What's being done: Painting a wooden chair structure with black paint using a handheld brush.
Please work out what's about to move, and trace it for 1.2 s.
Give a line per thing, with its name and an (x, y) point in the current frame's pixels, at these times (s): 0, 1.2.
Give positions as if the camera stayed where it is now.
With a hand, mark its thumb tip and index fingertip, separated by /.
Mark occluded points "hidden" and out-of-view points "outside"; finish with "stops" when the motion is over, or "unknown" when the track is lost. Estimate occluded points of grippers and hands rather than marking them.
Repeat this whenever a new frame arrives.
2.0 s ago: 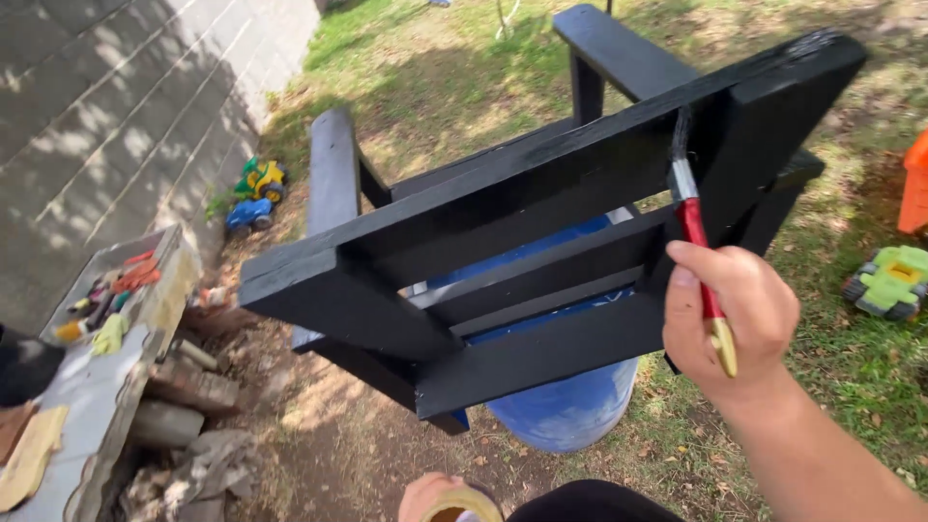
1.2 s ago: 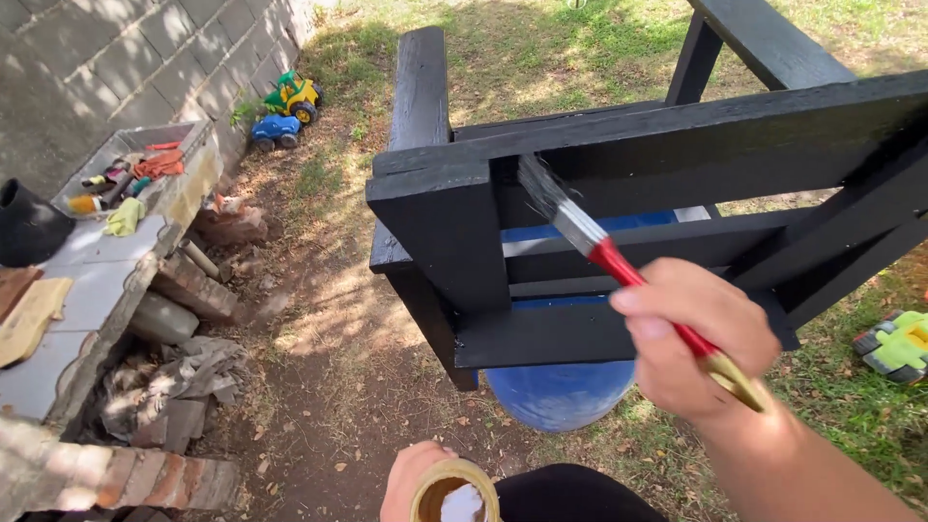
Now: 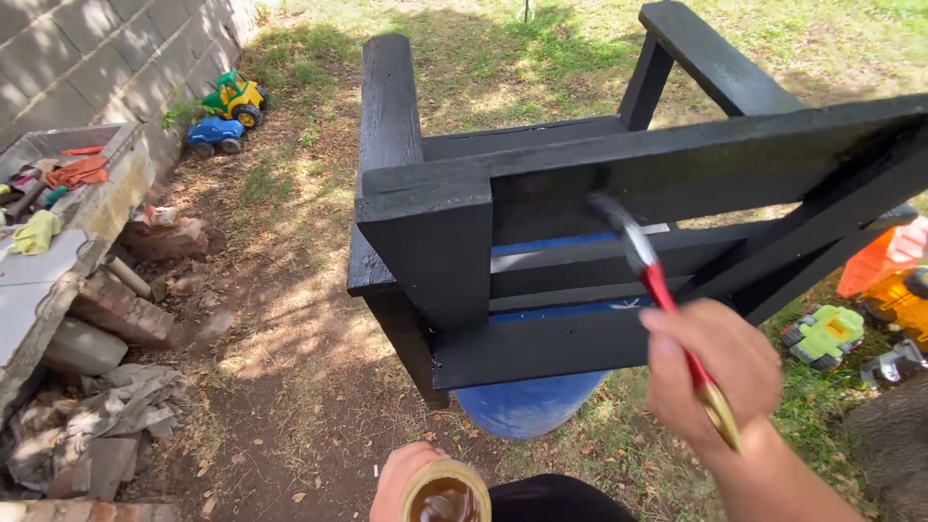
red-handled paintbrush: (660, 290) (541, 284)
jar of amber varnish: (447, 496) (339, 478)
left hand: (461, 519)/(447, 460) (336, 485)/(360, 451)
right hand: (670, 320)/(649, 323) (539, 305)/(519, 293)

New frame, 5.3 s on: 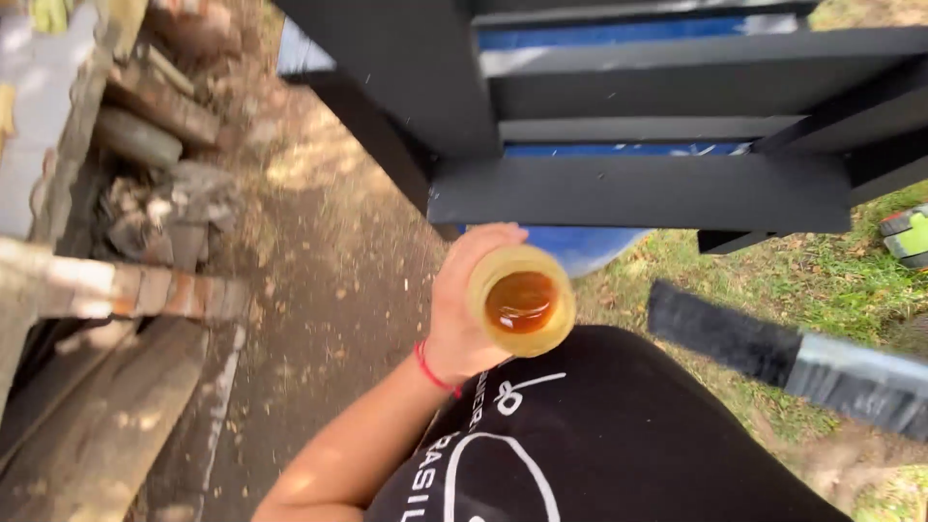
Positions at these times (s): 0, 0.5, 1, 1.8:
red-handled paintbrush: hidden hidden (612, 322) outside
jar of amber varnish: (521, 300) (509, 308) (523, 296) (518, 262)
left hand: (544, 334)/(519, 251) (514, 296)/(493, 243) (525, 280)/(502, 234) (546, 285)/(517, 215)

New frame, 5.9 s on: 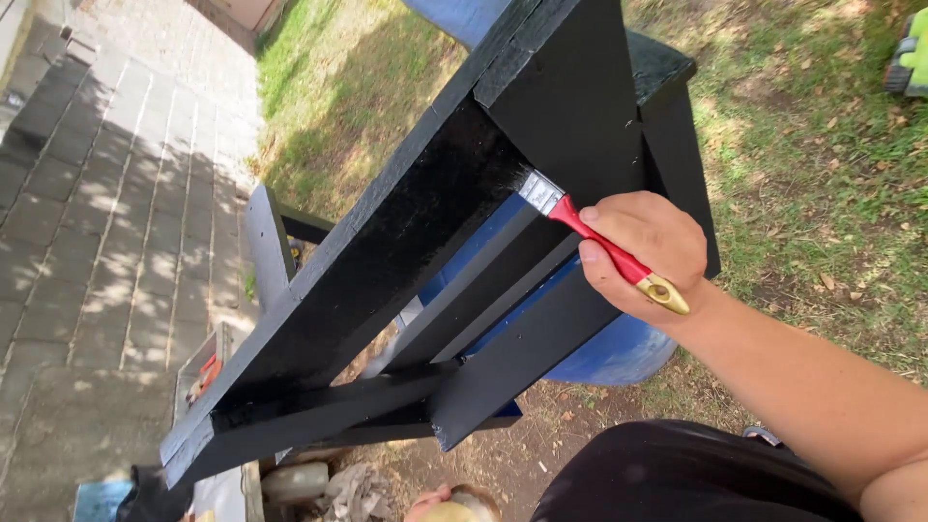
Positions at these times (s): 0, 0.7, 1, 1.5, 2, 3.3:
red-handled paintbrush: (580, 223) (572, 226) (581, 248) (490, 307) (478, 318) (392, 437)
jar of amber varnish: (464, 507) outside outside outside (447, 498) outside
left hand: (443, 504)/(439, 497) (556, 521)/(476, 494) outside/(465, 500) outside/(434, 502) (443, 495)/(440, 483) outside
right hand: (588, 242)/(588, 217) (575, 236)/(562, 229) (583, 283)/(567, 271) (497, 326)/(473, 325) (475, 336)/(461, 327) (402, 447)/(382, 444)

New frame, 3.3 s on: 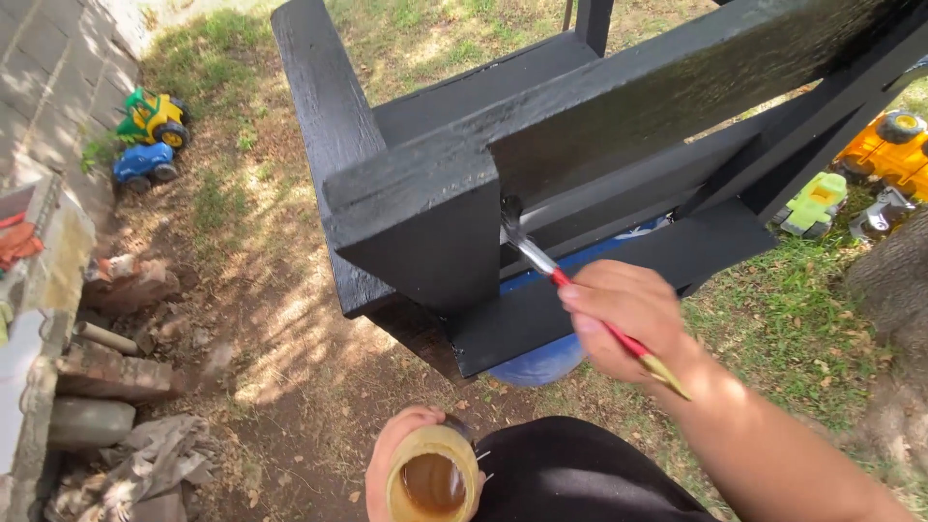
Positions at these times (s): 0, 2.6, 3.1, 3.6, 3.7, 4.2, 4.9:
red-handled paintbrush: (573, 293) hidden hidden (546, 460) (544, 440) (615, 372) (586, 263)
jar of amber varnish: (432, 471) (454, 451) (456, 458) (457, 450) (455, 444) (462, 422) (440, 434)
left hand: (490, 467)/(438, 422) (474, 445)/(434, 408) (453, 445)/(435, 410) (444, 431)/(431, 403) (445, 424)/(429, 399) (475, 418)/(440, 379) (477, 434)/(431, 389)

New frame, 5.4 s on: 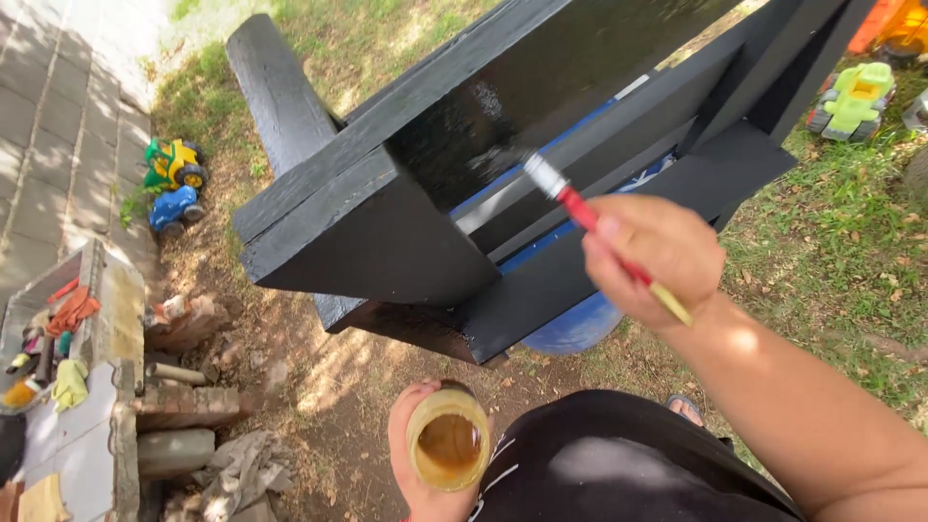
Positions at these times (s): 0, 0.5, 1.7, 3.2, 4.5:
red-handled paintbrush: (580, 210) (654, 169) (583, 188) (551, 256) (526, 289)
jar of amber varnish: (450, 435) (436, 445) (436, 452) (441, 447) (427, 418)
left hand: (494, 425)/(430, 393) (489, 432)/(420, 401) (488, 438)/(424, 407) (490, 437)/(431, 405) (470, 419)/(408, 391)
right hand: (596, 229)/(607, 229) (658, 200)/(664, 200) (586, 219)/(597, 201) (566, 283)/(563, 266) (557, 298)/(561, 293)

